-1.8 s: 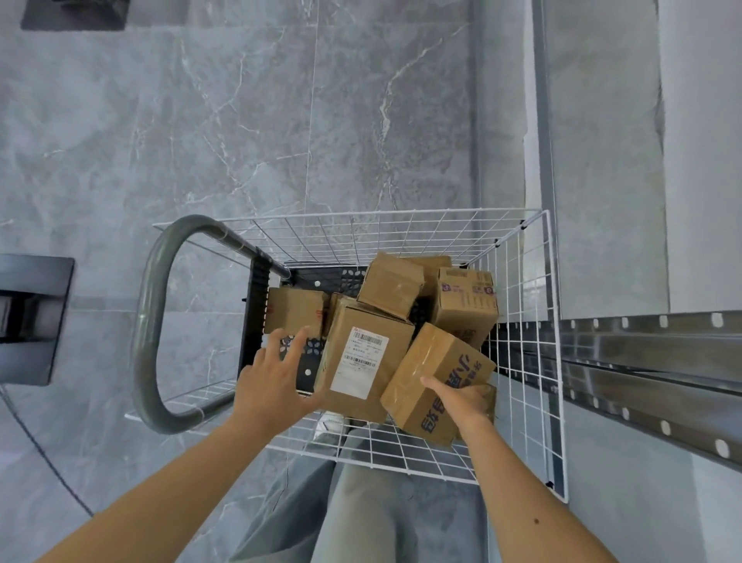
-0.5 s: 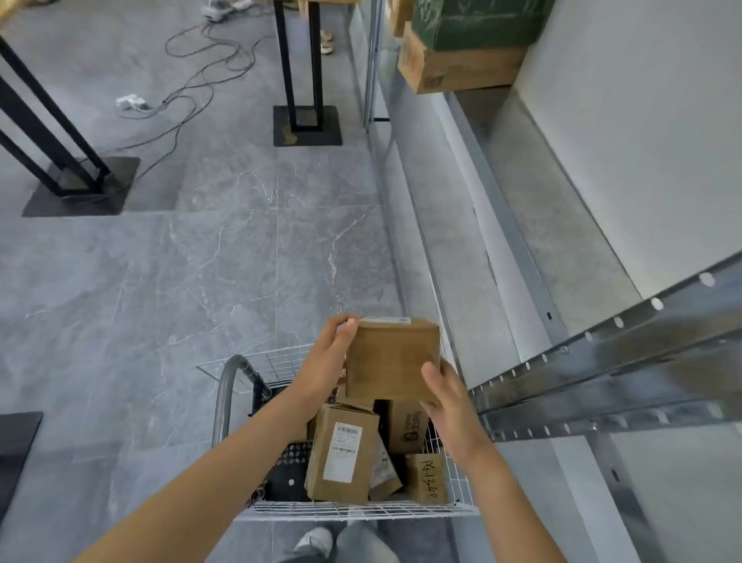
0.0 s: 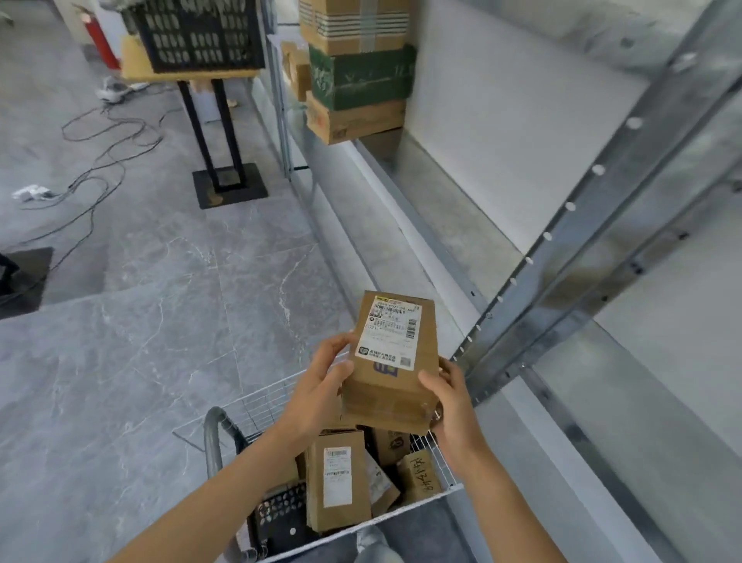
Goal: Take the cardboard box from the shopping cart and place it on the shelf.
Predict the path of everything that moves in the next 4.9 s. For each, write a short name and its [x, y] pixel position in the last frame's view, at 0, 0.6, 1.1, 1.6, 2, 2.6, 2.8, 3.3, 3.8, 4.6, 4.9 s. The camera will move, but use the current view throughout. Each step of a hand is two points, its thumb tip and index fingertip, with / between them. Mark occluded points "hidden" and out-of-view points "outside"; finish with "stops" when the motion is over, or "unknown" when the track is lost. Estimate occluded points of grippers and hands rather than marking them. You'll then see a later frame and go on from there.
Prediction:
cardboard box with blue print and yellow-cornered label: [392, 360] [576, 504] outside outside outside outside outside outside stops
left hand: [352, 358]/[362, 336] [526, 496]/[569, 478] outside outside outside outside outside [392, 505]/[378, 431] [312, 506]/[296, 438] [293, 488]/[283, 441] [314, 485]/[293, 440]
right hand: [416, 373]/[420, 353] outside/[682, 556] outside outside outside outside outside outside/[647, 487] [452, 497]/[458, 424] [375, 439]/[387, 414] [373, 450]/[380, 426]

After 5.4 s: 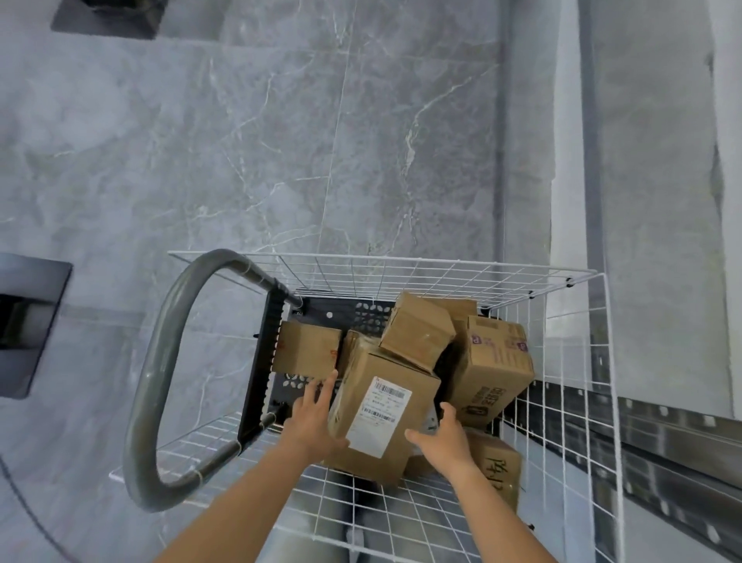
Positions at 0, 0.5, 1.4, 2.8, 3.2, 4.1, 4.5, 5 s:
large cardboard box with white label: [379, 412] [380, 417] [544, 298] hidden hidden hidden hidden outside
left hand: [349, 439]/[332, 366] [369, 445]/[340, 406] [578, 431]/[437, 152] unknown
right hand: [406, 432]/[441, 401] [401, 449]/[412, 415] outside/[731, 257] unknown

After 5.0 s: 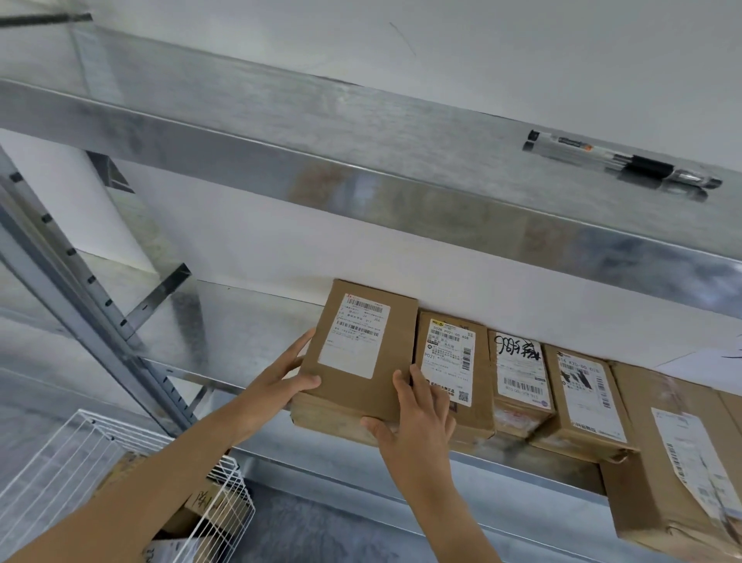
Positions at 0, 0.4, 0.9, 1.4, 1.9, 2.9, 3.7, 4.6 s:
large cardboard box with white label: [357, 360] [356, 356] [374, 363] stops
left hand: [324, 373]/[316, 329] [242, 370]/[228, 323] [111, 487]/[61, 432] outside outside outside outside outside
right hand: [358, 407]/[394, 364] [316, 404]/[350, 356] [186, 415]/[189, 379] [89, 528]/[77, 472] outside/[60, 522] outside/[115, 538] [123, 562]/[144, 530] outside

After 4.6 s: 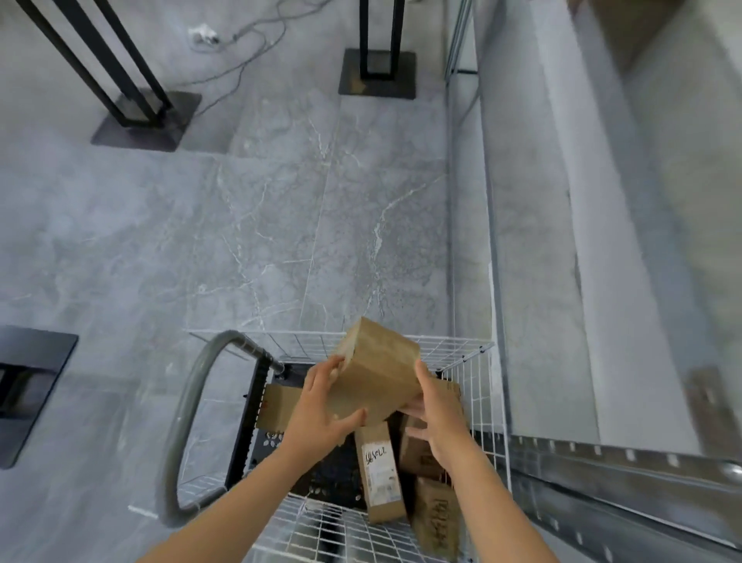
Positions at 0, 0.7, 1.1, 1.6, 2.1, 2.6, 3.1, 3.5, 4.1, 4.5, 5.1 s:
small cardboard box marked 7786: [373, 371] [370, 222] hidden hidden hidden hidden hidden hidden hidden hidden hidden
left hand: [372, 411]/[349, 356] [204, 269]/[280, 166] unknown
right hand: [414, 359]/[398, 369] [428, 367]/[473, 287] unknown

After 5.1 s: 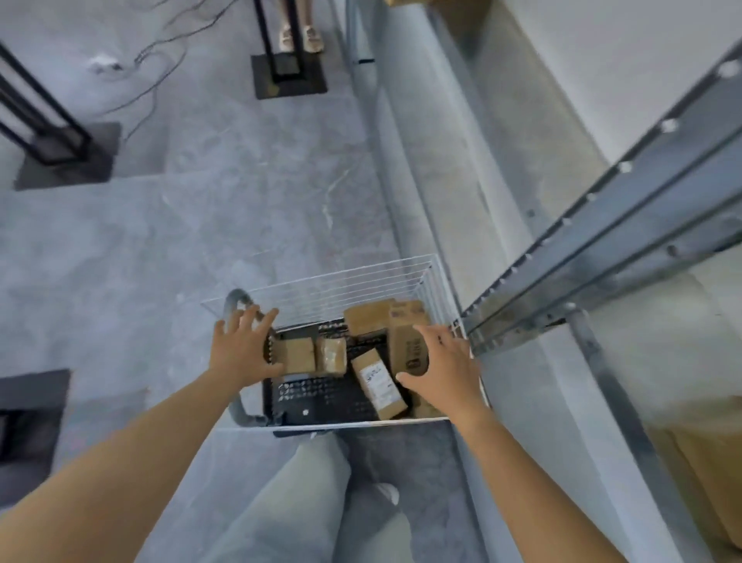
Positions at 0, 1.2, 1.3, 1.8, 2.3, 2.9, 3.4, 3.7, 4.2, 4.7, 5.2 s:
taped cardboard box with red-marked label and handwritten end: [428, 391] [428, 391] [428, 391] [428, 396] [431, 391] [417, 298] [449, 191] [472, 173] [493, 255] [678, 438] outside
left hand: [285, 363]/[274, 305] [321, 375]/[311, 338] [331, 381]/[320, 345] [340, 390]/[330, 359] [341, 378]/[330, 350] [356, 327]/[349, 302] [450, 207]/[435, 157] [455, 168]/[457, 172] [416, 265]/[454, 265] [590, 424]/[619, 417] unknown
right hand: [397, 371]/[416, 324] [408, 382]/[426, 364] [413, 386]/[431, 368] [412, 387]/[438, 383] [418, 375]/[441, 378] [411, 303]/[437, 286] [405, 254]/[425, 202] [418, 233]/[438, 194] [439, 332]/[531, 291] [570, 532]/[699, 531] unknown

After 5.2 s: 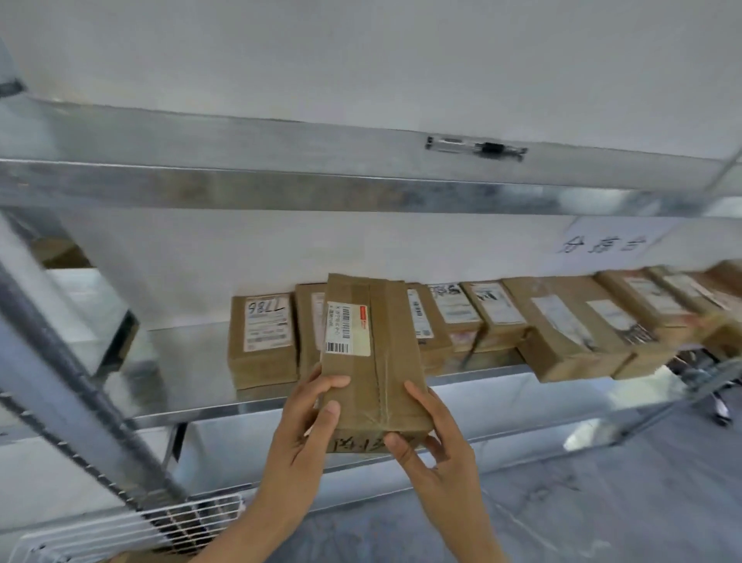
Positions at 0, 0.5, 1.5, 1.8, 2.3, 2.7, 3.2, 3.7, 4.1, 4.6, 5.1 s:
taped cardboard box with red-marked label and handwritten end: [369, 362] [630, 326] outside outside outside outside outside outside outside outside outside
left hand: [340, 396]/[352, 387] [589, 360]/[596, 345] outside outside outside outside outside outside outside outside outside
right hand: [386, 437]/[404, 382] [638, 392]/[644, 353] outside outside outside outside outside outside outside outside outside

